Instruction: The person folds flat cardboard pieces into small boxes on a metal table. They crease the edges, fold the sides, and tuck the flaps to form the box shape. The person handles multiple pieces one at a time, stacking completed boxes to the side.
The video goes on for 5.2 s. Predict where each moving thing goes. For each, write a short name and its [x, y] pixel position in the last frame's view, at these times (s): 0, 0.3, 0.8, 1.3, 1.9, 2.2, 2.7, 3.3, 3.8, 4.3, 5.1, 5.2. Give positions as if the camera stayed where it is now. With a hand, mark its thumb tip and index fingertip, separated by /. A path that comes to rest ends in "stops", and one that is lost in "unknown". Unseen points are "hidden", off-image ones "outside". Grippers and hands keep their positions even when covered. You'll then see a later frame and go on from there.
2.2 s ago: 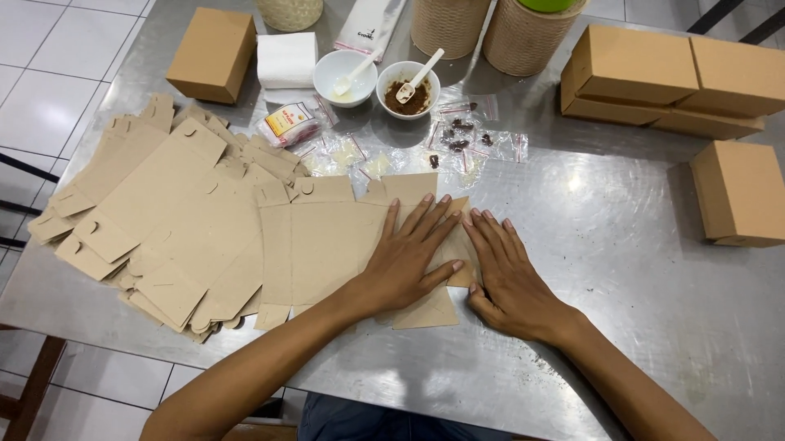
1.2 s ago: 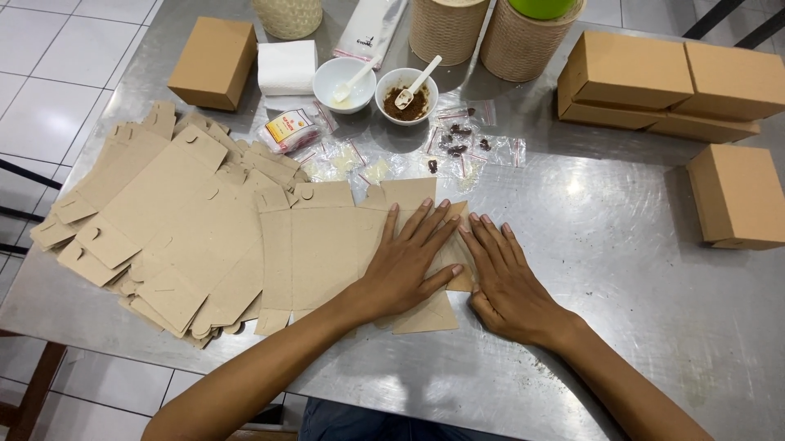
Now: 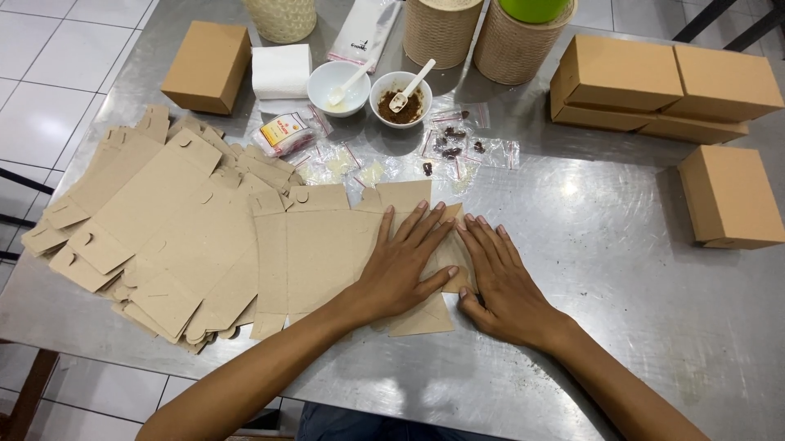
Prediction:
right hand: [461, 293]/[454, 230] [467, 297]/[453, 230] [474, 297]/[454, 229] [457, 286]/[455, 229] [443, 291]/[457, 229] [453, 289]/[455, 229] [466, 298]/[452, 231] [475, 295]/[453, 229] [472, 288]/[453, 232] [446, 289]/[455, 231] [451, 289]/[453, 232] [458, 290]/[453, 233]

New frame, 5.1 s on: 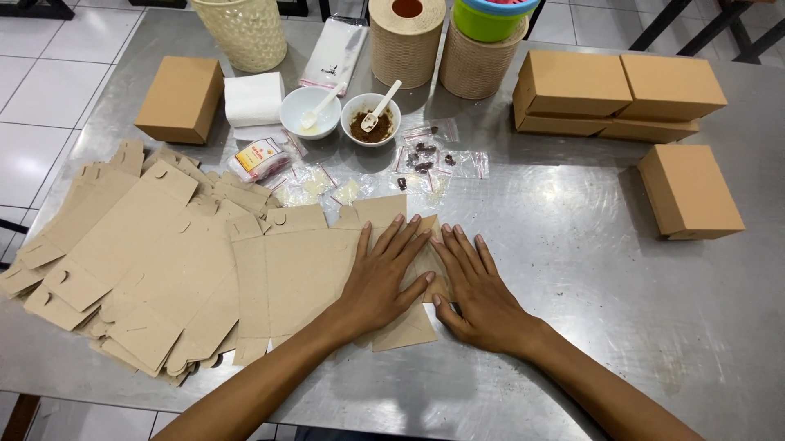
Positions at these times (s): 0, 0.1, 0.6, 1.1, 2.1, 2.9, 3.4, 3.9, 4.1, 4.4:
flat brown cardboard box blank: [335, 277] [334, 277] [335, 277] [335, 277] [373, 296] [392, 293] [387, 299] [384, 306] stops
left hand: [434, 274]/[430, 234] [434, 274]/[430, 234] [436, 274]/[430, 234] [435, 273]/[431, 234] [424, 205]/[428, 199] [417, 204]/[433, 194] [439, 210]/[443, 198] [414, 225]/[427, 189] [412, 241]/[431, 224] [432, 266]/[433, 243]
right hand: [432, 299]/[429, 243] [438, 299]/[429, 244] [451, 308]/[425, 245] [443, 300]/[425, 244] [483, 284]/[474, 280] [515, 285]/[502, 264] [501, 298]/[485, 286] [492, 310]/[479, 304] [489, 317]/[474, 311] [473, 303]/[459, 296]

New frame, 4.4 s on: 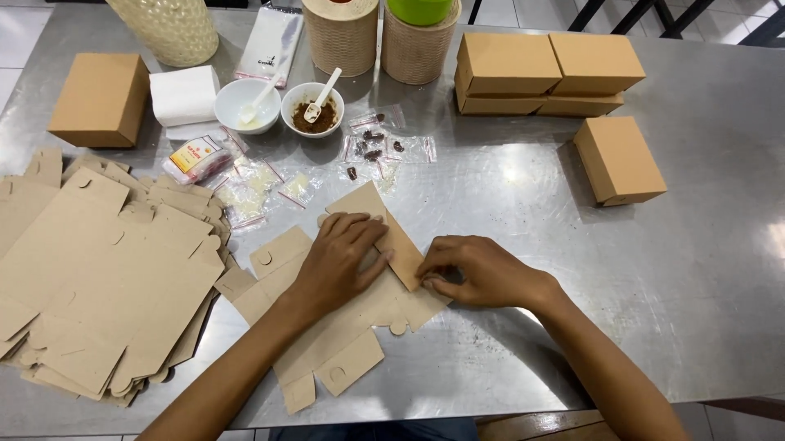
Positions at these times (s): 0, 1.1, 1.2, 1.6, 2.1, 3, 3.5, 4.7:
left hand: [388, 254]/[388, 231] [404, 274]/[386, 226] [404, 272]/[386, 226] [402, 269]/[387, 227] stops
right hand: [429, 286]/[415, 280] [428, 265]/[402, 244] [430, 264]/[401, 241] [410, 273]/[396, 232] [409, 282]/[395, 229] [419, 272]/[399, 236] [406, 283]/[398, 235] [425, 269]/[401, 237]

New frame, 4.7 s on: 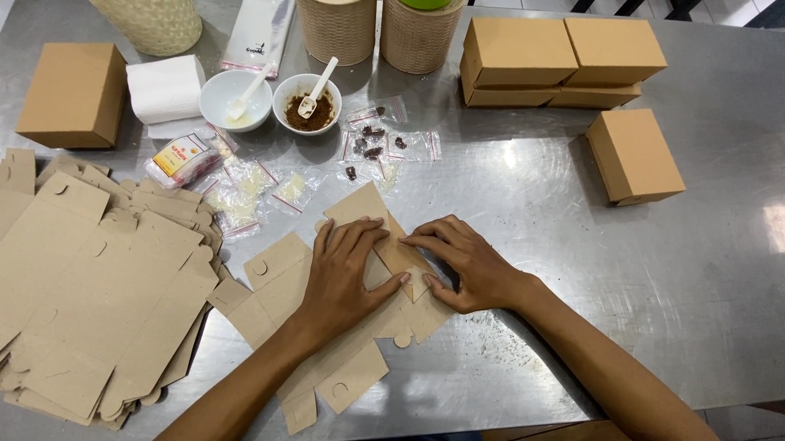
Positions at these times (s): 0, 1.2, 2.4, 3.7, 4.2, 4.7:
flat brown cardboard box blank: [332, 307] [331, 307] [332, 307] [343, 330] [340, 319] [334, 314]
left hand: [403, 275]/[388, 234] [405, 275]/[388, 234] [402, 276]/[388, 234] [416, 273]/[427, 272] [409, 326]/[412, 298] [403, 327]/[410, 304]
right hand: [430, 278]/[404, 244] [406, 294]/[398, 238] [416, 288]/[398, 239] [408, 408]/[411, 393] [422, 286]/[414, 229] [419, 291]/[411, 214]

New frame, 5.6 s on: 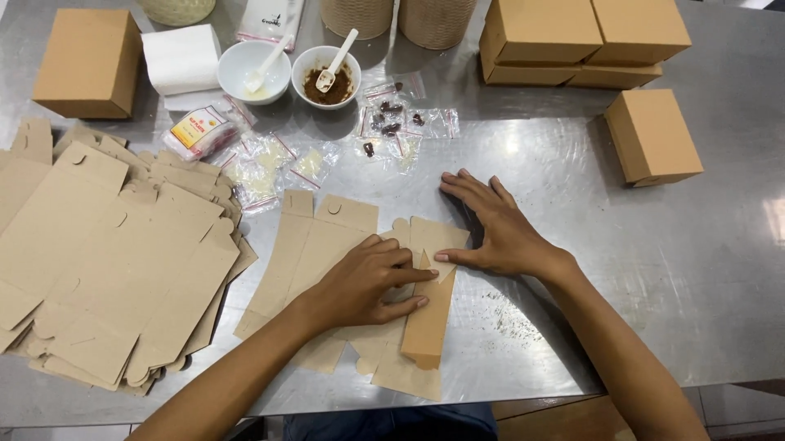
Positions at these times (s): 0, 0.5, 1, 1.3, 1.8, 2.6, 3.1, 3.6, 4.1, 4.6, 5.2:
flat brown cardboard box blank: [356, 293] [356, 295] [355, 294] [357, 294] [358, 295] [356, 294] [356, 295] [358, 288] [366, 289] [386, 288] [397, 288]
left hand: [424, 301]/[432, 279] [425, 300]/[434, 280] [425, 300]/[434, 280] [425, 301]/[434, 279] [427, 299]/[435, 279] [426, 299]/[435, 279] [427, 300]/[434, 279] [433, 311]/[423, 260] [467, 375]/[452, 312] [475, 371]/[486, 332] [506, 336]/[492, 276]
right hand: [437, 262]/[439, 186] [449, 270]/[447, 181] [445, 267]/[447, 178] [437, 263]/[444, 180] [441, 259]/[443, 184] [459, 270]/[443, 186] [443, 263]/[443, 187] [447, 244]/[438, 215] [482, 260]/[459, 255] [496, 237]/[481, 245] [495, 247]/[482, 203]

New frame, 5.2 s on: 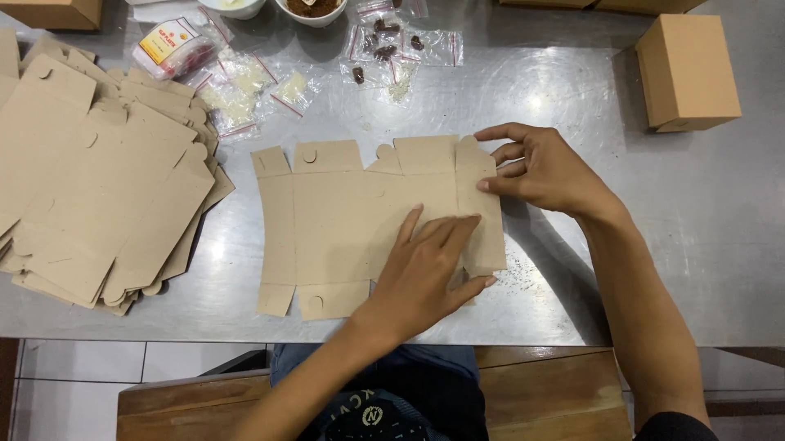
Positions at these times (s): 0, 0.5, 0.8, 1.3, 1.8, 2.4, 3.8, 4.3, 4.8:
flat brown cardboard box blank: [378, 227] [390, 214] [381, 213] [345, 219] [340, 222] [338, 221] [345, 215] stops
left hand: [487, 281]/[479, 219] [415, 277]/[400, 181] [415, 280]/[402, 182] [399, 276]/[399, 184] [377, 283]/[388, 198] [399, 258]/[369, 167] [399, 271]/[403, 155] [399, 244]/[392, 188] [389, 229]/[390, 189]
right hand: [487, 189]/[479, 141] [491, 131]/[481, 133] [466, 114]/[447, 124] [376, 126]/[371, 139] [366, 111]/[351, 150] [413, 117]/[394, 130] [404, 184]/[421, 112] [405, 191]/[417, 112] [399, 215]/[411, 115]

